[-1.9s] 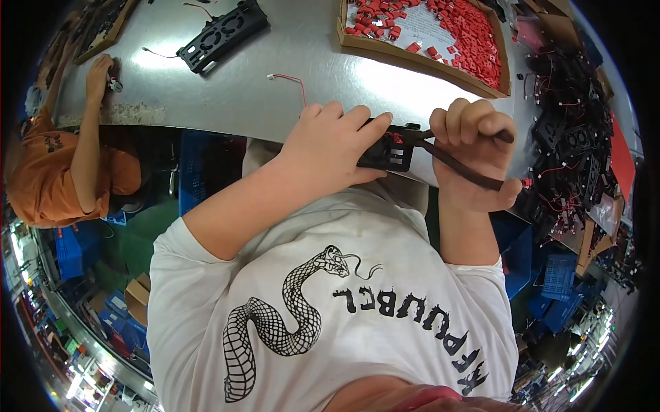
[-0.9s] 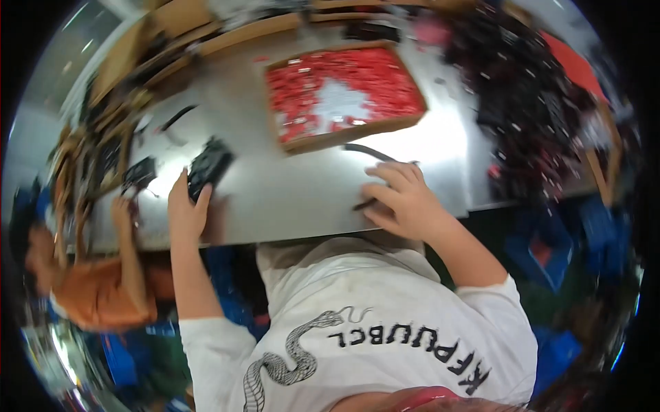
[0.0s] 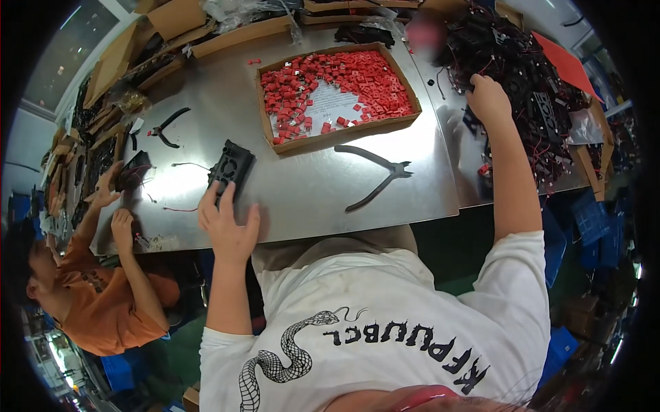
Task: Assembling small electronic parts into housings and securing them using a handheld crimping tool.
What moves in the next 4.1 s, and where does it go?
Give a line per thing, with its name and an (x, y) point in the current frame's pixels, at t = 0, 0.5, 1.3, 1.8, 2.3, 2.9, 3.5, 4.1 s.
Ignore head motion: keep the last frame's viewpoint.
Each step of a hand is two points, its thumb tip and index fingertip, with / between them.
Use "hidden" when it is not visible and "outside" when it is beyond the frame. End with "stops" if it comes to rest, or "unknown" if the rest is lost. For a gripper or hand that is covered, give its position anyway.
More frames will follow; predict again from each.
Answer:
black fan housing with wires: hidden hidden (438, 62) (294, 194) (286, 214) (330, 242) (300, 225) (304, 222)
small red connector: hidden hidden hidden hidden hidden (323, 184) (323, 194) (322, 203)
left hand: (250, 207)/(228, 184) (255, 209)/(241, 191) (300, 216)/(273, 179) (294, 228)/(269, 175) (287, 250)/(270, 193) (332, 262)/(333, 215) (311, 246)/(282, 201) (317, 249)/(294, 196)
right hand: (472, 92)/(475, 80) (478, 80)/(481, 72) outside (323, 78)/(299, 86) (367, 115)/(358, 114) (327, 175)/(315, 172) (337, 209)/(329, 198) (332, 213)/(341, 207)

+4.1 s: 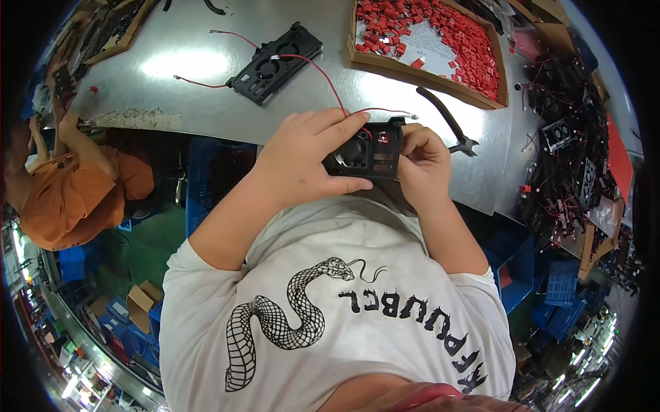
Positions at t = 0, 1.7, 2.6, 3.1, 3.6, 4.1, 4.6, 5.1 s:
black crimping pliers: (455, 134) (455, 134) (455, 134) (455, 134) (455, 134) (455, 134) (455, 134) (459, 148)
left hand: (361, 186)/(363, 115) (371, 169)/(369, 120) (377, 173)/(375, 124) (371, 173)/(374, 122) stops
right hand: (388, 152)/(404, 151) (437, 43)/(440, 38) (404, 146)/(397, 131) (401, 145)/(397, 133) (395, 147)/(391, 133) (402, 144)/(399, 131) (403, 149)/(402, 122) (453, 142)/(457, 116)

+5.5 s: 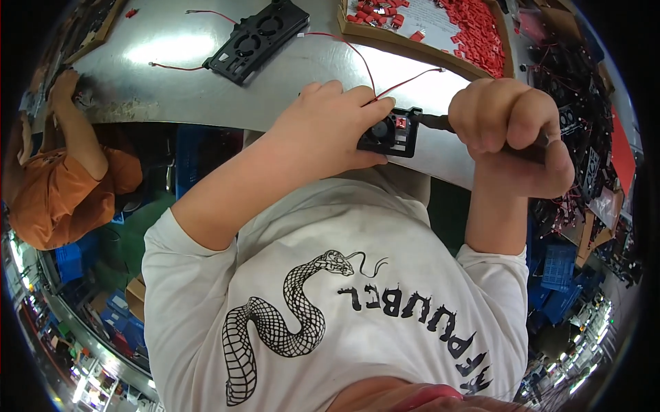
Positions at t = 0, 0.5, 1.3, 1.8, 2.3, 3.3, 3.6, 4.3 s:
black crimping pliers: (450, 125) (454, 114) (452, 127) (459, 113) (469, 110) (472, 112) (444, 126) (502, 146)
right hand: (531, 138)/(481, 125) (522, 137)/(474, 128) (568, 188)/(513, 155) (497, 129)/(455, 121) (540, 167)/(480, 135) (576, 169)/(537, 137) (546, 180)/(516, 113) (526, 172)/(480, 145)

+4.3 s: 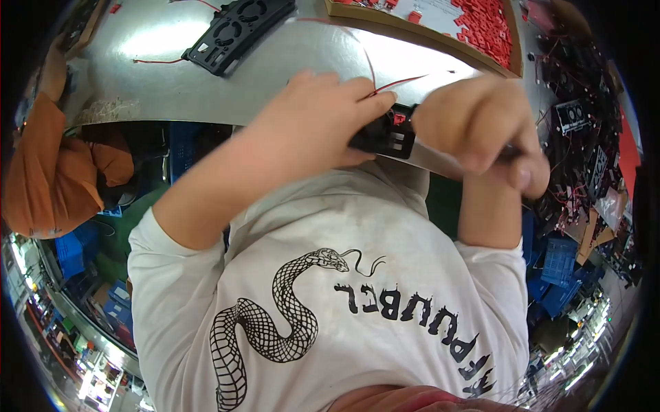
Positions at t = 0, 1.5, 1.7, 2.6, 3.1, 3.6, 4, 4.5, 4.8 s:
black crimping pliers: (505, 152) (453, 119) (441, 116) (426, 147) (431, 143) (438, 123) (449, 154) (465, 94) (477, 104)
black fan housing with wires: (240, 30) (240, 30) (240, 30) (240, 30) (240, 30) (240, 30) (240, 30) (240, 30) (249, 14)
black fan housing with wires: (382, 132) (376, 130) (376, 128) (380, 129) (380, 128) (387, 131) (300, 145) (87, 71) (77, 74)
small red connector: (398, 119) (397, 117) (395, 115) (395, 116) (397, 116) (359, 119) (323, 124) hidden hidden
left hand: (363, 144)/(381, 98) (361, 147)/(385, 101) (360, 147)/(382, 95) (365, 148)/(385, 96) (364, 149)/(381, 97) (363, 153)/(381, 102) (302, 168)/(297, 100) (130, 57)/(98, 49) (252, 50)/(232, 7)
right hand: (533, 178)/(478, 143) (569, 131)/(521, 60) (546, 161)/(512, 71) (479, 256)/(451, 171) (507, 275)/(503, 144) (540, 143)/(515, 107) (411, 194)/(439, 165) (429, 101)/(453, 80) (413, 9)/(430, 5)

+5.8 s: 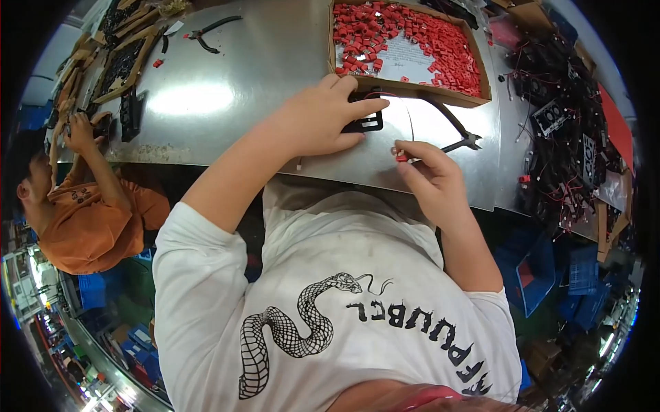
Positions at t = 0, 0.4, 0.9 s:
black fan housing with wires: (356, 111) (344, 145) (352, 155)
small red connector: (401, 157) (383, 145) (374, 144)
left hand: (352, 136)/(377, 101) (344, 170)/(347, 114) (360, 182)/(351, 125)
right hand: (398, 169)/(392, 150) (383, 156)/(391, 142) (382, 152)/(394, 146)

